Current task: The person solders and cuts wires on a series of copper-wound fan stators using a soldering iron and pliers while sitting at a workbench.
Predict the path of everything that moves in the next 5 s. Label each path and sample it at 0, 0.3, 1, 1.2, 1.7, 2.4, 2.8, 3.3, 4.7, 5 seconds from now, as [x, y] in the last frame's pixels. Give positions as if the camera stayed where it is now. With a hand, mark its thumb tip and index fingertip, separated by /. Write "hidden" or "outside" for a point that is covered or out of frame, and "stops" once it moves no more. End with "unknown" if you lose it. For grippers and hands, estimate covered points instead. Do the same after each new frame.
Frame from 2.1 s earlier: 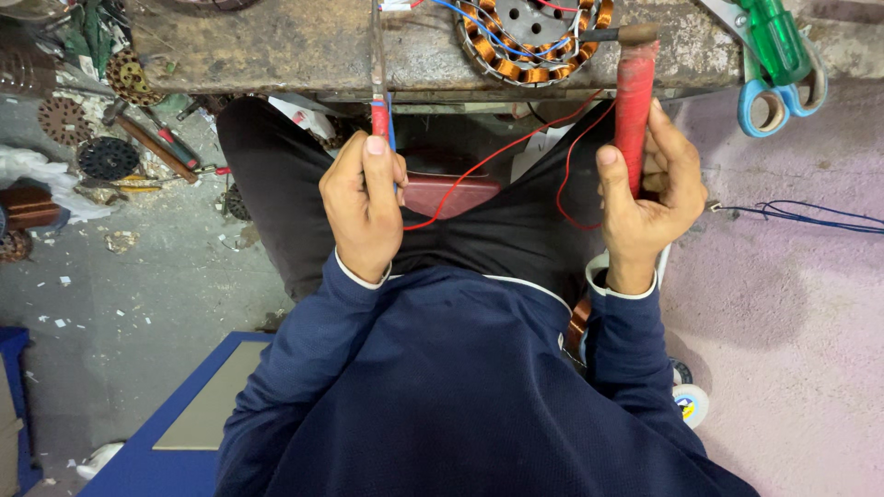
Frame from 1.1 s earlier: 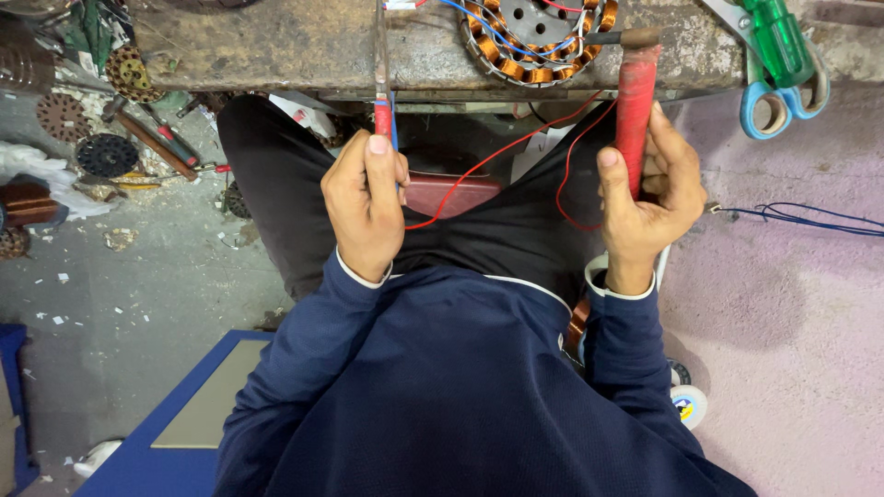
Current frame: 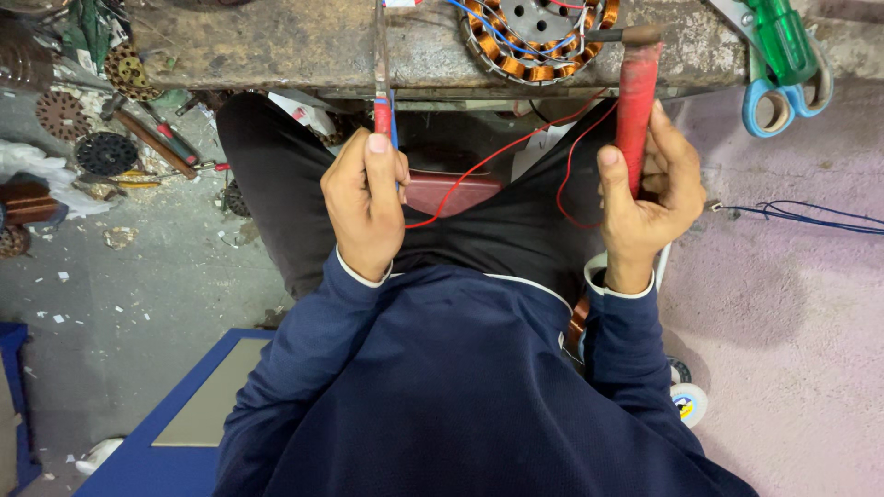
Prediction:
red-handled soldering iron: [635, 105] [635, 105] [636, 105] [635, 106] [645, 137] [623, 138] stops
right hand: [611, 148]/[658, 113] [608, 147]/[657, 112] [608, 147]/[658, 112] [607, 147]/[653, 119] [608, 174]/[663, 145] [592, 172]/[644, 143] stops

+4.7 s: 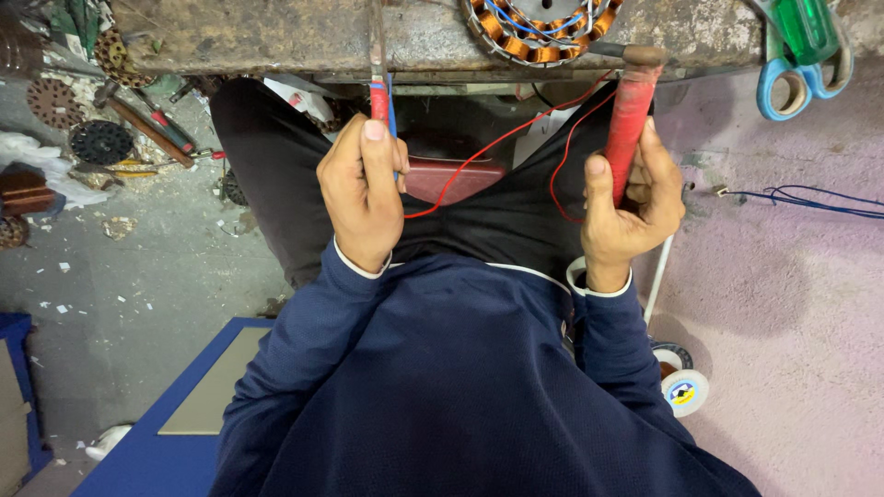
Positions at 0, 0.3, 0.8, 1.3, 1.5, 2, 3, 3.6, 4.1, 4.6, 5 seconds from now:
red-handled soldering iron: [630, 120] [629, 120] [627, 119] [626, 120] [626, 120] [630, 119] [650, 120] [567, 177] [649, 178] [635, 153] [597, 140]
red and blue pliers: [380, 83] [379, 84] [378, 84] [378, 87] [378, 86] [378, 88] [365, 97] [507, 162] [598, 163] [582, 172] [558, 155]
copper-wound fan stator: [541, 17] [541, 17] [541, 17] [541, 17] [541, 17] [541, 17] [541, 17] [541, 17] [541, 17] [541, 17] outside
left hand: [374, 122]/[393, 162] [373, 122]/[392, 163] [373, 121]/[391, 164] [372, 124]/[391, 164] [373, 124]/[389, 166] [371, 125]/[386, 166] [351, 138]/[390, 170] [482, 208]/[471, 219] [592, 250]/[559, 204] [628, 176]/[618, 126] [616, 46]/outside
right hand: [595, 158]/[649, 125] [595, 155]/[648, 125] [592, 156]/[647, 124] [593, 157]/[645, 124] [593, 157]/[647, 125] [594, 160]/[648, 131] [609, 159]/[659, 129] [514, 204]/[515, 209] [574, 209]/[581, 204] [578, 189]/[576, 156] [552, 173]/[545, 152]

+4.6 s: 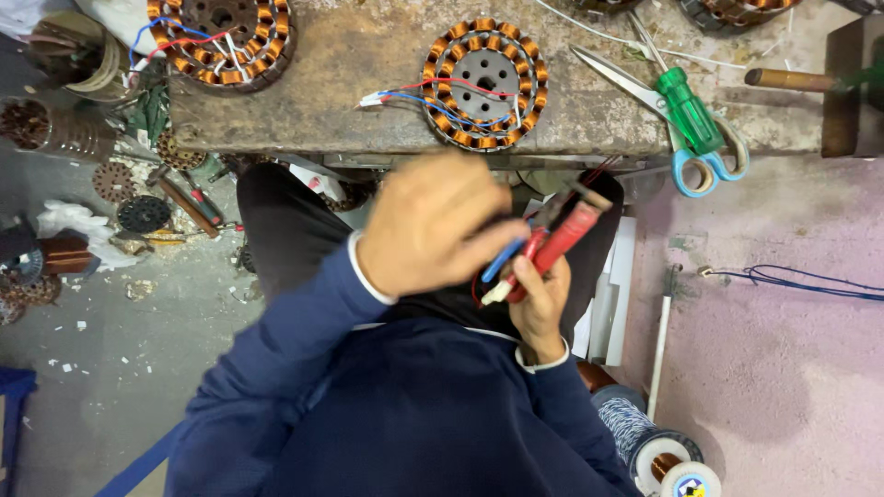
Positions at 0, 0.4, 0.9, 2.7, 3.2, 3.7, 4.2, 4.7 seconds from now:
red-handled soldering iron: [566, 235] [540, 224] [538, 221] [500, 232] [498, 234] [468, 257] [341, 253] [341, 171]
red and blue pliers: [525, 248] [510, 235] [511, 233] [475, 246] [472, 250] [422, 259] [314, 235] [308, 227]
copper-wound fan stator: [224, 30] [224, 30] [224, 30] hidden [381, 120] [399, 109] stops
left hand: [519, 241]/[504, 205] [516, 155]/outside unknown
right hand: [520, 261]/[522, 236] [504, 249]/[500, 232] [507, 243]/[502, 228] [477, 252]/[476, 234] [470, 256]/[470, 239] [433, 288]/[441, 253] [323, 273]/[329, 246] [307, 208]/[322, 160]

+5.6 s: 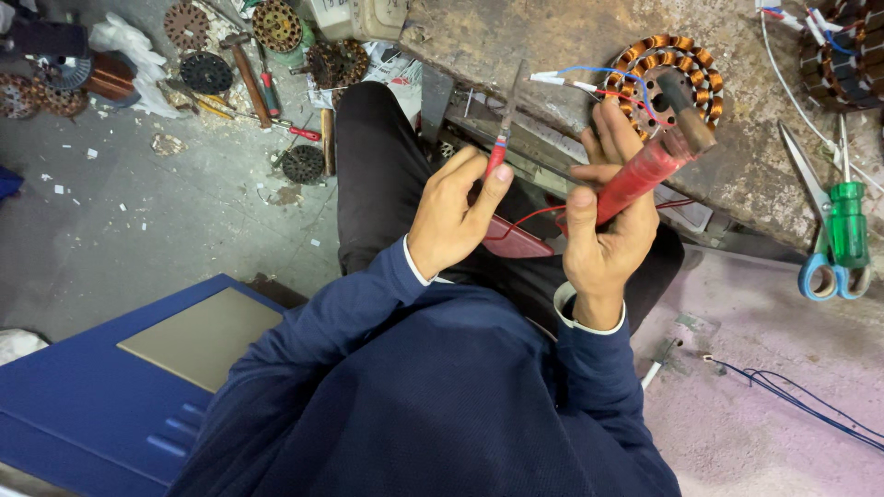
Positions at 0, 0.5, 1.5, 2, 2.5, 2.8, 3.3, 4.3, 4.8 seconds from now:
red-handled soldering iron: [644, 171] [645, 173] [719, 199] [743, 208] [712, 209] [711, 210] [712, 210] [713, 212] [719, 214]
red and blue pliers: [500, 142] [509, 138] [520, 126] stops
copper-wound fan stator: [663, 92] [671, 93] [732, 126] stops
left hand: [508, 170]/[495, 180] [521, 172]/[504, 178] [535, 157]/[507, 175] stops
right hand: [578, 182]/[576, 166] [582, 185]/[582, 169] [690, 229]/[729, 198] [704, 235]/[744, 208] [681, 235]/[725, 207] [681, 234]/[725, 206] [683, 235]/[726, 208] [682, 236]/[727, 210] [687, 239]/[729, 218]

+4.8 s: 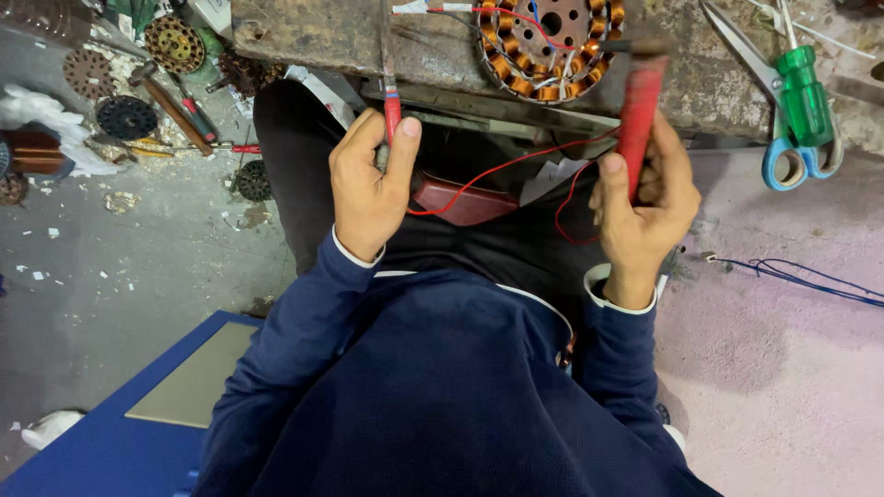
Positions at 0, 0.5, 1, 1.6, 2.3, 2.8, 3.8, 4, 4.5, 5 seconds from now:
red-handled soldering iron: [639, 113] [613, 151] [610, 147] [588, 151] [604, 150] [608, 149] [605, 151] [627, 153] [604, 149] [605, 150]
right hand: [611, 153]/[652, 115] [585, 181]/[626, 145] [581, 176]/[623, 140] [569, 185]/[606, 146] [576, 184]/[616, 146] [579, 182]/[619, 146] [577, 183]/[616, 148] [591, 187]/[631, 151] [574, 184]/[615, 147] [576, 183]/[615, 148]

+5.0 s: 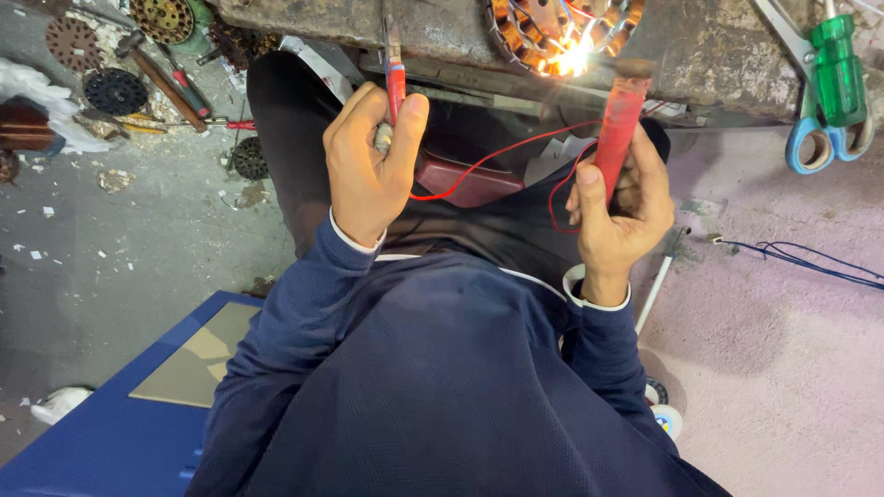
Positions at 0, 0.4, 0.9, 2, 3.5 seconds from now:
red-handled soldering iron: [620, 127] [631, 121] [611, 115] [616, 119] [656, 120]
left hand: [418, 97]/[395, 131] [430, 98]/[402, 123] [433, 93]/[399, 122] [432, 93]/[405, 117] [415, 90]/[408, 113]
right hand: [587, 163]/[631, 124] [595, 160]/[639, 120] [580, 153]/[631, 110] [582, 155]/[632, 114] [614, 156]/[667, 120]

